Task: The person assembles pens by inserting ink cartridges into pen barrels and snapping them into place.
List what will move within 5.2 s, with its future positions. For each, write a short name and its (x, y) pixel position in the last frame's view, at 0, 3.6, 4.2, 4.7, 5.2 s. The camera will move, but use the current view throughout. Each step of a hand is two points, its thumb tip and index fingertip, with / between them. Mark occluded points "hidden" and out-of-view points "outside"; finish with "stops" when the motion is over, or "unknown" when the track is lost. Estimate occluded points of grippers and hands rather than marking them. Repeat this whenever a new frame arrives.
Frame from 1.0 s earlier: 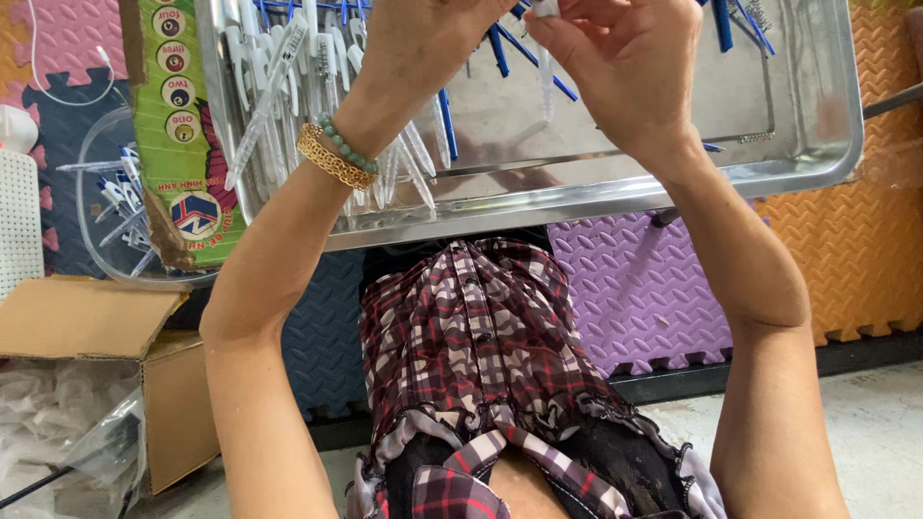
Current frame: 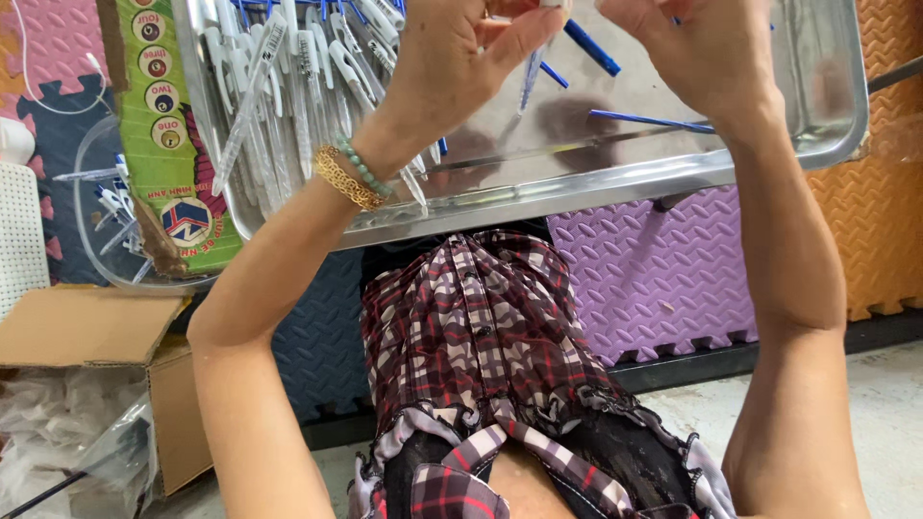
clear pen barrel with white clip: (539, 46) (508, 69) (482, 76) (214, 162) (100, 199)
left hand: (557, 16)/(557, 1) (546, 57)/(586, 16) (532, 29)/(550, 32) (77, 130)/(87, 75) (114, 189)/(118, 198)

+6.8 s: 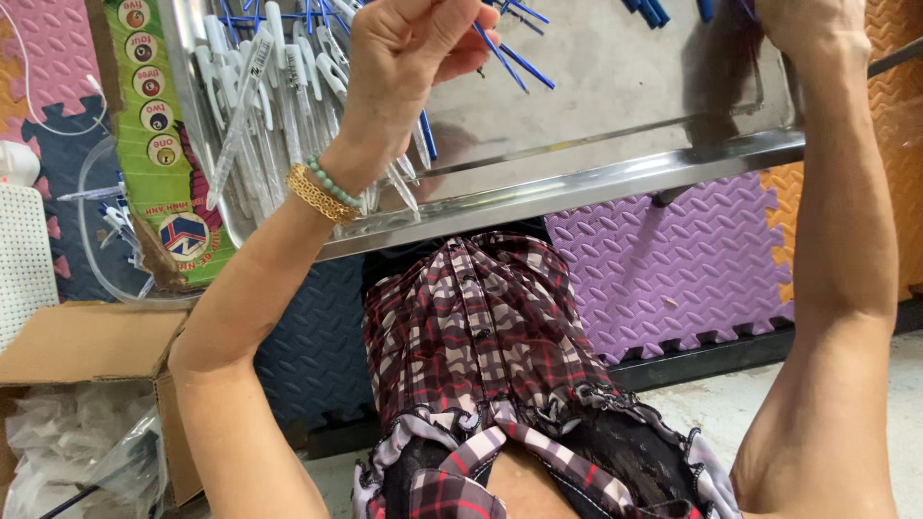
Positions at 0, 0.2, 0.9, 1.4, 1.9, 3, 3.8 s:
blue ink cartridge: (492, 48) (485, 39) (481, 35) (479, 28) (475, 25) outside outside
small metal spring: hidden hidden hidden (552, 81) (533, 73) hidden hidden
left hand: (473, 7)/(492, 8) outside outside/(474, 2) outside outside (480, 17)/outside outside
right hand: (677, 4)/(692, 7) (717, 9)/(735, 7) (707, 30)/(729, 22) (549, 80)/(555, 74) (531, 83)/(535, 80) (486, 56)/(506, 34) outside

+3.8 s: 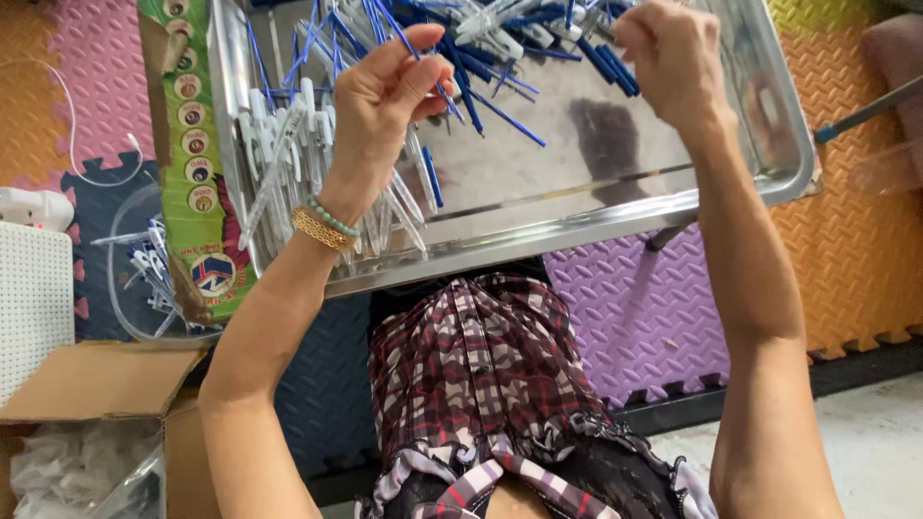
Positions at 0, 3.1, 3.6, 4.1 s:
clear pen barrel with white clip: hidden (476, 153) (456, 123) (459, 123)
right hand: (629, 23)/(619, 42) (517, 194)/(507, 221) (473, 188)/(472, 181) (623, 76)/(600, 65)

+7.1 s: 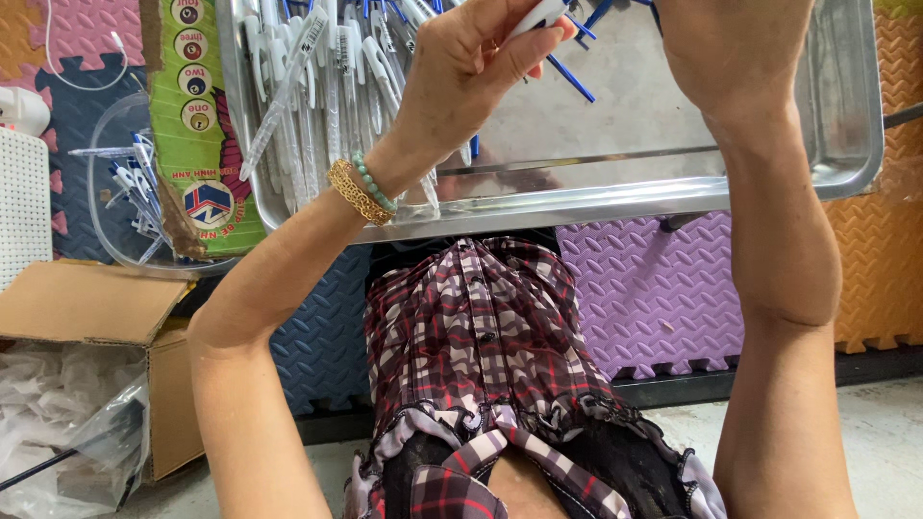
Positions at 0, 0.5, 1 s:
clear pen barrel with white clip: (516, 37) (517, 31) (508, 15)
left hand: (552, 45)/outside (552, 42)/(564, 9) (547, 22)/(540, 33)

